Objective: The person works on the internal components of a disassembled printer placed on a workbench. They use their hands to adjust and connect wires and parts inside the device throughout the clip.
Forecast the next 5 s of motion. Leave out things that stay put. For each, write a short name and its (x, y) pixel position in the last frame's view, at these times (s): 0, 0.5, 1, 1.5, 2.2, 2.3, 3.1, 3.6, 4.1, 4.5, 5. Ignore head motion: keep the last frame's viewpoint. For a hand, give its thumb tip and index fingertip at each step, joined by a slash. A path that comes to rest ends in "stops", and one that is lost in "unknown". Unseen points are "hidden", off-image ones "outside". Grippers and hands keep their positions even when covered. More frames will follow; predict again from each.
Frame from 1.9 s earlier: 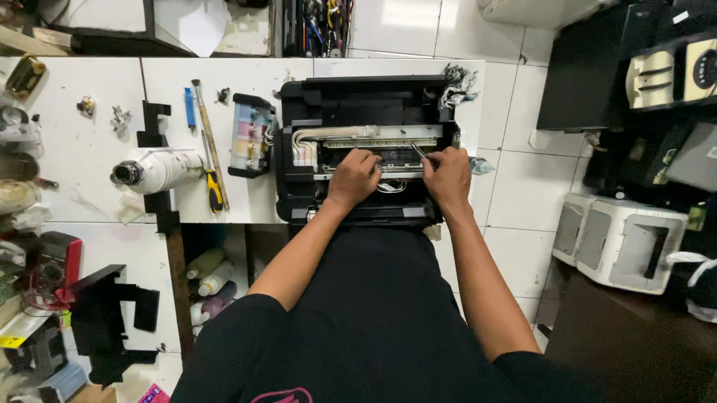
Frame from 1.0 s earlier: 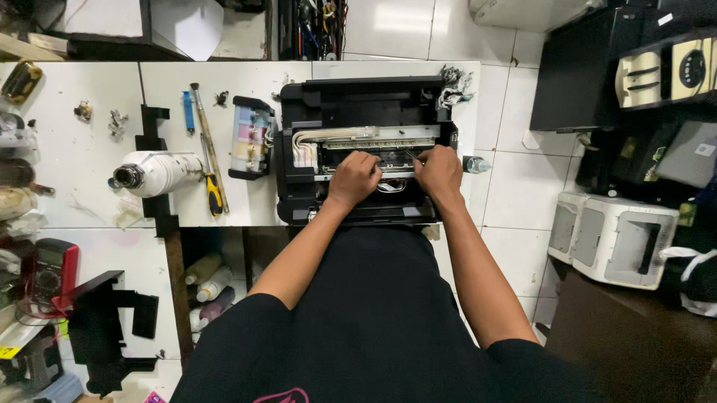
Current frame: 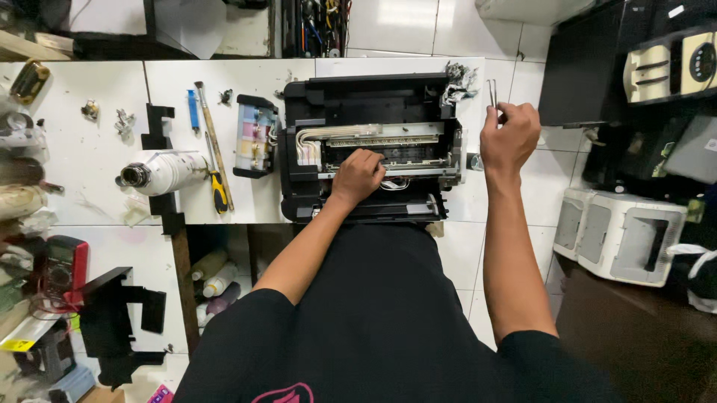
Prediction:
metal tweezers: (493, 98) (421, 138) (420, 140) (410, 150) stops
right hand: (492, 109)/(497, 107) (425, 145)/(428, 140) (422, 148)/(423, 145) (411, 155)/(413, 155) (410, 156)/(414, 159) (411, 155)/(414, 157) (408, 154)/(409, 153) (406, 153)/(408, 151) (406, 159)/(408, 157) stops

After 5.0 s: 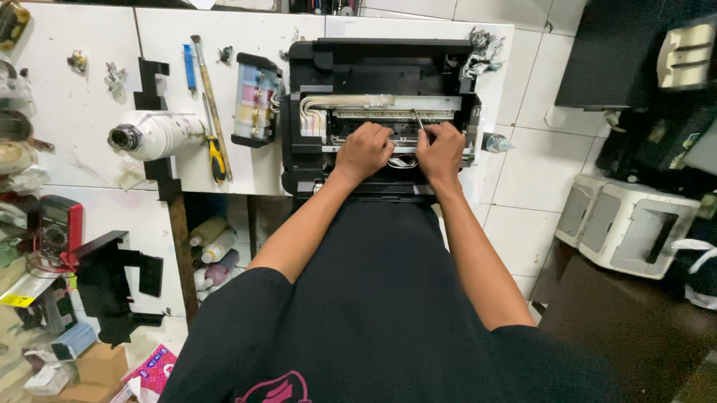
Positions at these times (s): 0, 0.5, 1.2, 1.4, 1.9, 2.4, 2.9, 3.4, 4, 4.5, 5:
metal tweezers: (421, 124) (420, 124) (410, 124) (410, 122) (418, 124) (408, 123) (412, 124) (413, 124) (415, 119) (423, 125) (438, 130)
left hand: (389, 139)/(391, 134) (390, 138)/(391, 134) (392, 136)/(396, 130) (390, 137)/(391, 131) (391, 137)/(393, 131) (393, 137)/(397, 120) (390, 138)/(387, 138) (390, 138)/(388, 136) (390, 131)/(392, 128) (395, 125)/(397, 117) (418, 124)/(414, 119)
right hand: (420, 131)/(423, 131) (418, 130)/(421, 129) (409, 129)/(410, 129) (407, 129)/(410, 130) (416, 130)/(419, 128) (406, 130)/(408, 131) (412, 129)/(413, 130) (411, 126)/(412, 126) (423, 124)/(427, 131) (430, 130)/(428, 129) (447, 138)/(446, 136)

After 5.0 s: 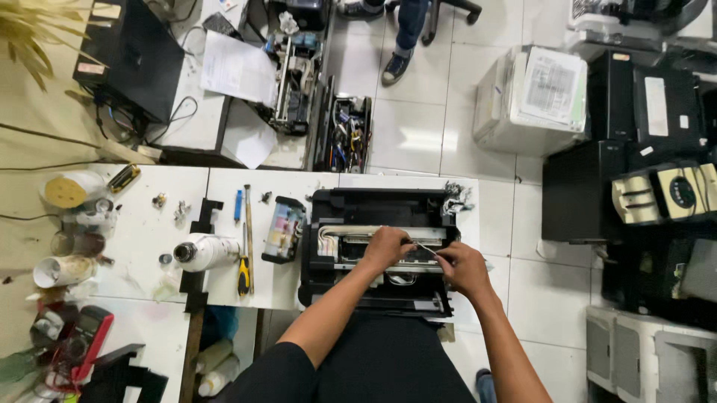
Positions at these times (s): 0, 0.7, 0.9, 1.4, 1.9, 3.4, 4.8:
metal tweezers: (429, 251) (489, 258) (492, 259) (491, 241) (479, 213) (474, 210) (409, 242)
left hand: (413, 246)/(410, 243) (471, 221)/(469, 215) (467, 216)/(464, 207) (445, 192)/(447, 181) (392, 259)/(388, 257) (389, 261)/(385, 261) (366, 254)/(364, 252)
right hand: (437, 257)/(436, 256) (492, 270)/(495, 267) (498, 271)/(495, 269) (497, 255)/(494, 251) (472, 216)/(476, 216) (487, 216)/(486, 214) (413, 245)/(414, 244)

